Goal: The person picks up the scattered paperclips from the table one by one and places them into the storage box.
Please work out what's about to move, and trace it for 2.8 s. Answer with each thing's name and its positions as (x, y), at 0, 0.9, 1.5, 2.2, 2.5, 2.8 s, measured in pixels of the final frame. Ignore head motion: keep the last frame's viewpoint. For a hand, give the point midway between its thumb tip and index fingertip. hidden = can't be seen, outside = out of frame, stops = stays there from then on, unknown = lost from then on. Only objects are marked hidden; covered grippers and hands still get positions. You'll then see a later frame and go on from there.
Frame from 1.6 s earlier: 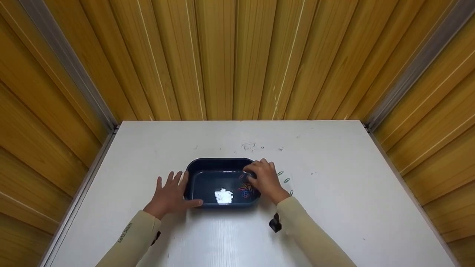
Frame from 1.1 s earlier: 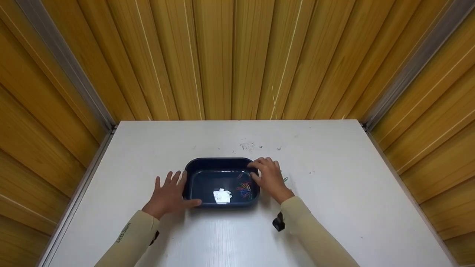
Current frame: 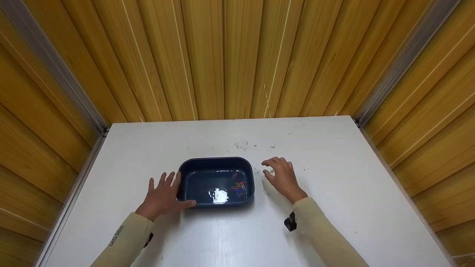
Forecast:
right hand: (267, 170) (279, 175) (279, 181) (285, 189) stops

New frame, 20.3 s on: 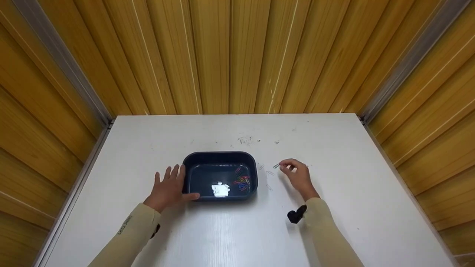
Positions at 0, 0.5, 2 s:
green paperclip: (281, 165) (278, 165) (263, 164)
right hand: (284, 168) (281, 167) (267, 166)

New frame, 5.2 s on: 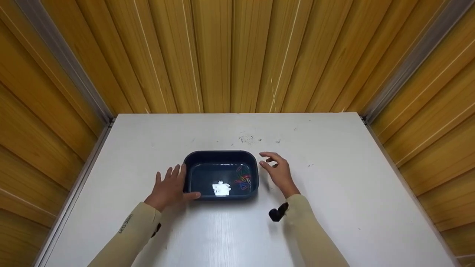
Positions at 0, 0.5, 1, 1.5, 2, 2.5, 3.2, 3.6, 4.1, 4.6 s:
right hand: (264, 160) (271, 159) (276, 160) (281, 161) (284, 163) (284, 165) (283, 167) (282, 168) stops

